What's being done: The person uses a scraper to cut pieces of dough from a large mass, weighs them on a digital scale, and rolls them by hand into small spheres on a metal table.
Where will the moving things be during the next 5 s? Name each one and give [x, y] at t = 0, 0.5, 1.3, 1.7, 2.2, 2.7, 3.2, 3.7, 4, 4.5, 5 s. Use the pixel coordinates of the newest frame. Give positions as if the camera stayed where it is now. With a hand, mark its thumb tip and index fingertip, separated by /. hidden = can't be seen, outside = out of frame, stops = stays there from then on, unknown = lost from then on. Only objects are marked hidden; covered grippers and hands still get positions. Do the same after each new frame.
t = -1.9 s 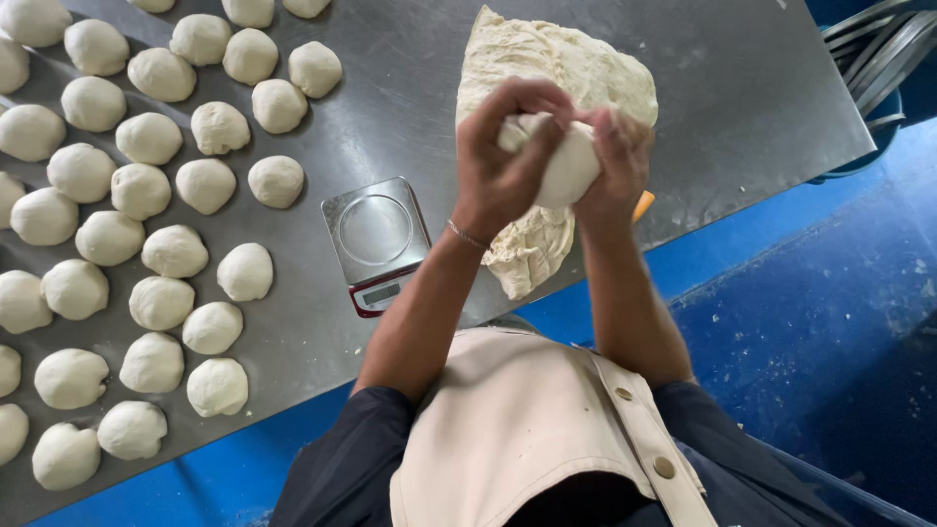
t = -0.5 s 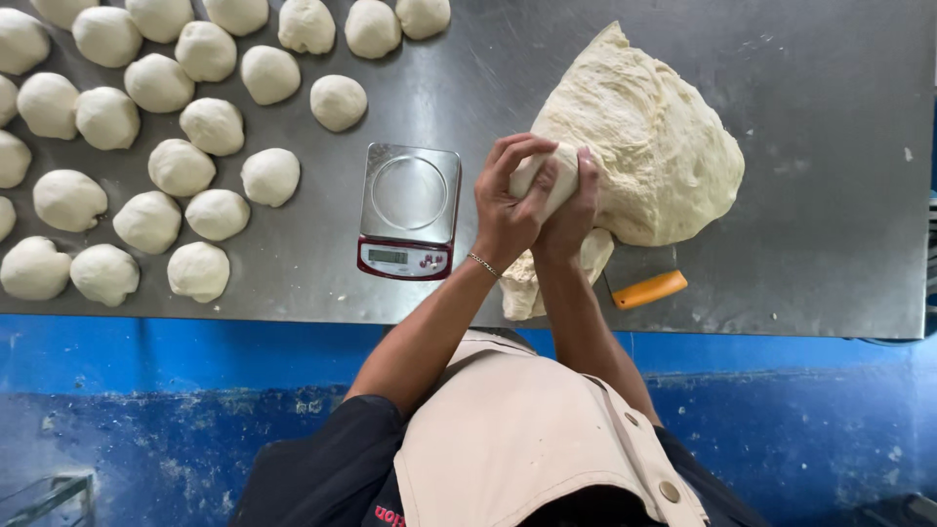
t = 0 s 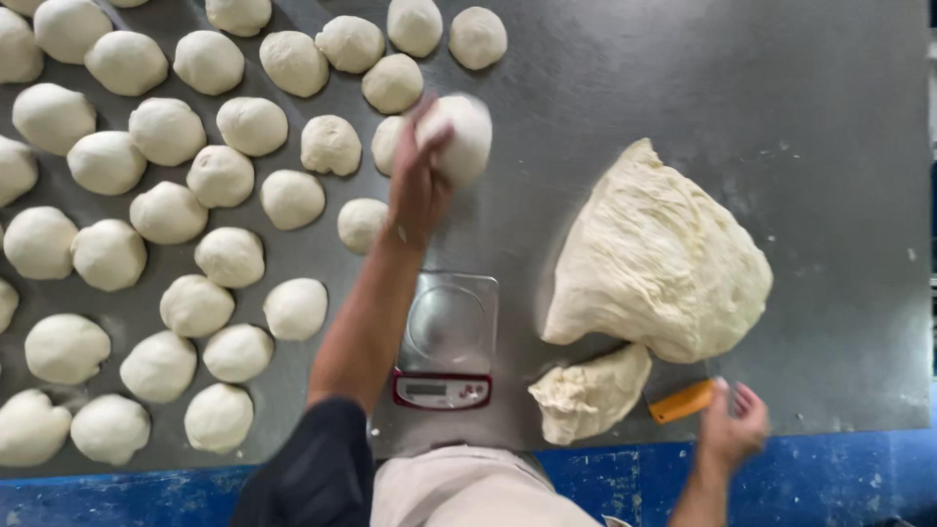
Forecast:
dough scraper with orange handle: [679, 392] [694, 337] [657, 323] [586, 304] [585, 255] [542, 341] [502, 340] [396, 253] [344, 198] [439, 250] [457, 285]
fist-sized dough portion: [586, 395] [586, 395] [562, 260] [573, 262] [567, 248] [430, 220] [413, 183] stops
small dough scrap: hidden hidden hidden hidden hidden hidden hidden hidden hidden [380, 186] [281, 231]
left hand: [428, 150]/[456, 151] outside [549, 271]/[510, 247] [564, 276]/[534, 244] [569, 271]/[549, 244] [441, 212]/[413, 189] [299, 203]/[305, 208] [404, 212]/[384, 193] [427, 209]/[413, 196] [380, 195]/[369, 189] [296, 215]/[282, 223]
right hand: [716, 378]/[736, 383] [690, 352]/[707, 362] [658, 341]/[677, 326] [593, 326]/[623, 295] [592, 272]/[618, 250] [564, 348]/[587, 334] [538, 350]/[555, 339] [468, 262]/[477, 249] [434, 220]/[425, 195] [508, 277]/[505, 249] [519, 297]/[525, 275]

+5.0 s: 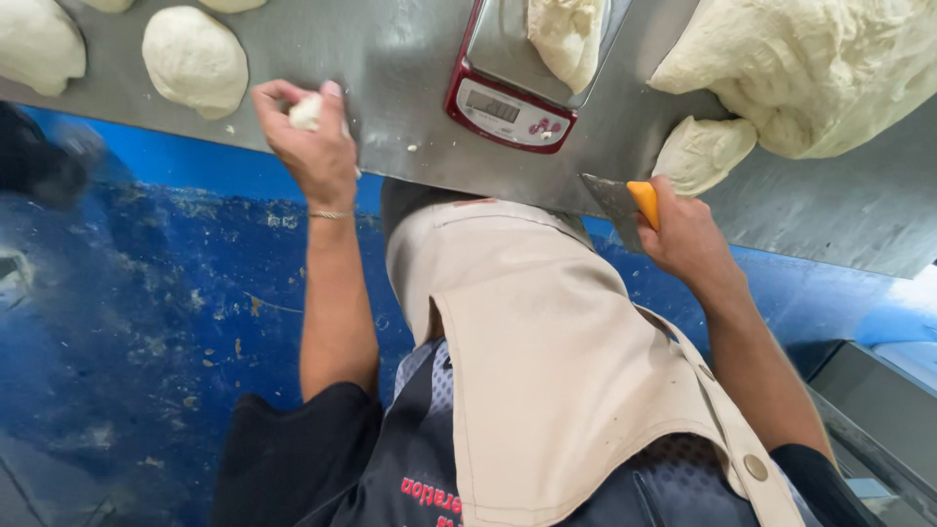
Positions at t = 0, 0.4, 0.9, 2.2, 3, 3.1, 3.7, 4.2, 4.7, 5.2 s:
dough scraper with orange handle: [624, 203] [645, 132] [542, 120] [788, 206] stops
small dough scrap: [307, 113] hidden hidden [465, 147] [556, 211] [540, 201] [480, 161] [545, 206] [463, 156] [560, 168]
left hand: [335, 84]/[309, 99] [561, 149]/[572, 107] [534, 149]/[530, 138] [479, 137]/[483, 132] [560, 215]/[567, 207] [530, 201]/[542, 193] [477, 160]/[485, 137] [564, 216]/[559, 202] [449, 156]/[458, 128] [587, 167]/[596, 126]
right hand: [636, 218]/[649, 191] [652, 153]/[656, 128] [579, 135]/[571, 114] [659, 193]/[649, 184] [590, 225]/[588, 204] [594, 230]/[591, 220] [582, 126]/[631, 46] [590, 227]/[584, 208] [672, 168]/[659, 160] [652, 92]/[673, 73]

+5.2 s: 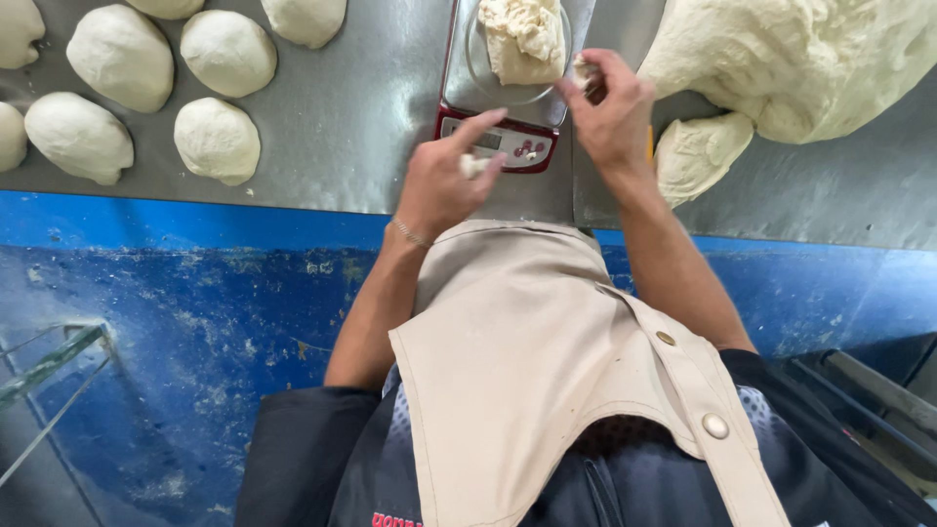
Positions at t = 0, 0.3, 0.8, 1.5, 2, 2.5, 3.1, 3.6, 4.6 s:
fist-sized dough portion: [523, 38] [523, 38] [523, 38] [523, 38] [523, 38] [511, 58] [506, 171] [509, 240] [655, 263]
small dough scrap: [473, 165] [497, 176] [534, 192] [519, 189] [496, 156] [698, 159] [632, 196] [625, 220] [625, 220]
left hand: [501, 162]/[497, 119] [520, 131]/[559, 60] [552, 205]/[550, 174] [524, 192]/[523, 182] [468, 141]/[491, 120] [513, 116]/[536, 101] [437, 104]/[487, 114] [477, 173]/[492, 193] [636, 271]/[610, 236]
right hand: [561, 80]/[578, 58] [566, 124]/[566, 119] [559, 193]/[546, 186] [545, 201]/[543, 191] [526, 199]/[538, 151] [664, 186]/[699, 164] [633, 203]/[639, 203] [608, 233]/[600, 218] [609, 205]/[584, 213]

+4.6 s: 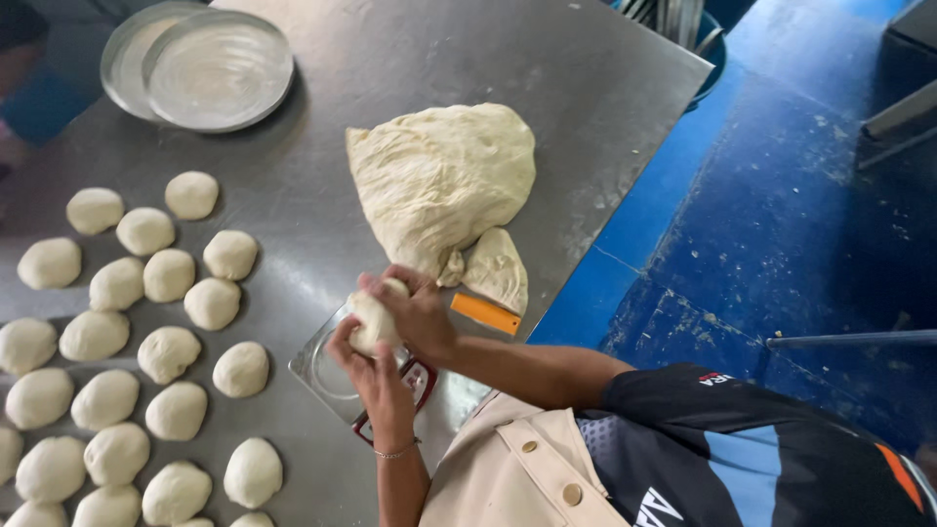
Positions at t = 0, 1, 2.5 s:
fist-sized dough portion: [375, 318] [322, 259] [244, 308]
left hand: [372, 330]/[354, 316] [247, 247]/[282, 251] [194, 306]/[219, 310]
right hand: [374, 281]/[369, 295] [382, 207]/[349, 220] [433, 274]/[431, 276]

